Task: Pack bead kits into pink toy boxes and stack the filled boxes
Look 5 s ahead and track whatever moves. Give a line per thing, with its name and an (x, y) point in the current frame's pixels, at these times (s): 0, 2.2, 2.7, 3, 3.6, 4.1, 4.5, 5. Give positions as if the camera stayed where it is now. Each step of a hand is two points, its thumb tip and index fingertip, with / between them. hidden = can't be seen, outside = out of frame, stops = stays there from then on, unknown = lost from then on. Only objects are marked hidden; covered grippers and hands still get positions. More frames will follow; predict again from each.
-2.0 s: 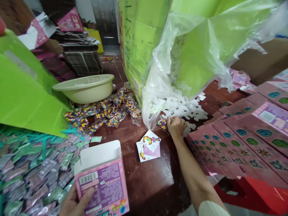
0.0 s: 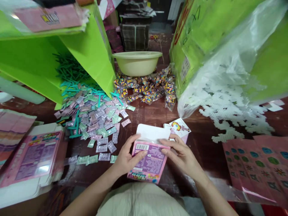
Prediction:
pink toy box: (148, 159) outside hidden hidden hidden hidden hidden hidden
pink toy box: (35, 158) (35, 158) (35, 158) (36, 159) (53, 133) (124, 148) (140, 159) (145, 162)
left hand: (143, 152)/(138, 135) (273, 165)/(262, 171) unknown

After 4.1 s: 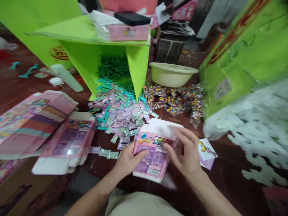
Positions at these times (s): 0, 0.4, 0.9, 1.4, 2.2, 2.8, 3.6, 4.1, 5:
pink toy box: (154, 153) (162, 169) (170, 175) (162, 169) (127, 168) (141, 171) (129, 150) (126, 147) (137, 136)
white pattern card: (206, 148) (206, 148) (206, 148) (207, 146) (170, 143) (149, 134) (143, 103) (164, 101) hidden
purple instruction card: (207, 161) (207, 161) (207, 161) (204, 155) stops
left hand: (148, 152)/(147, 145) (156, 151)/(156, 145) (166, 145)/(163, 146) (156, 144)/(153, 144) (107, 161)/(105, 158) (136, 170)/(145, 144) (125, 144)/(122, 136) (123, 143)/(118, 138) (143, 140)/(136, 130)
right hand: (163, 144)/(169, 133) (177, 158)/(173, 148) (184, 151)/(183, 153) (201, 147)/(203, 141) (169, 135)/(168, 138) (148, 127)/(147, 126) (144, 101)/(144, 101) (159, 100)/(158, 99) (168, 184)/(173, 171)

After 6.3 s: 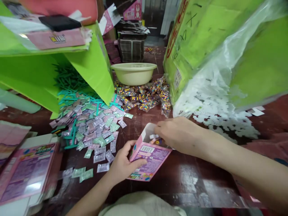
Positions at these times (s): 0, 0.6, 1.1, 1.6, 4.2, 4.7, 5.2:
pink toy box: (148, 159) (146, 158) (144, 153) (144, 155) (252, 182) hidden hidden
pink toy box: (27, 171) (27, 171) (27, 171) (27, 171) (27, 171) (27, 171) (41, 173)
bead bag with kit pieces: (158, 141) (153, 138) (148, 144) hidden hidden hidden hidden
left hand: (144, 158)/(139, 143) (141, 157)/(137, 143) (139, 158)/(132, 146) (140, 163)/(134, 148) (156, 167)/(154, 157) (29, 160)/outside (58, 167)/(31, 161)
right hand: (164, 134)/(161, 137) (152, 137)/(144, 128) (170, 139)/(170, 127) (156, 166)/(151, 147) (223, 167)/(233, 159) unknown

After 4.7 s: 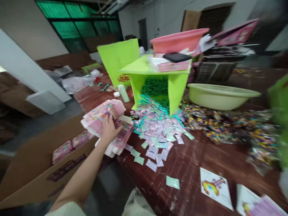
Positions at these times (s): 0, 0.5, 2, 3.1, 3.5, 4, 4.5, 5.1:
pink toy box: (119, 133) (122, 136) (203, 204) (159, 173) (156, 175) (150, 173) stops
white pattern card: (216, 188) (216, 188) (216, 188) (212, 184) (213, 185) (199, 158) (177, 139) (177, 135)
left hand: (123, 125)/(114, 115) (127, 138)/(120, 126) (194, 170)/(192, 169) (145, 155)/(141, 150) (145, 184)/(163, 164) (145, 129)/(144, 122) (136, 128)/(137, 121) (152, 126)/(152, 127)

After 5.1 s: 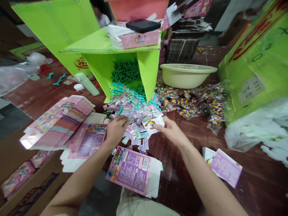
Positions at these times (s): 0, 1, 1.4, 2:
pink toy box: (133, 172) (133, 172) (136, 170) (160, 159)
white pattern card: (154, 125) (165, 159) (182, 152) hidden
teal plastic tool: hidden (160, 147) (169, 162) hidden
left hand: (128, 121)/(129, 122) (160, 161)/(160, 159) (130, 182)/(141, 154) (155, 175)/(149, 140)
right hand: (151, 125)/(150, 122) (166, 155)/(166, 153) (182, 148)/(179, 145) unknown

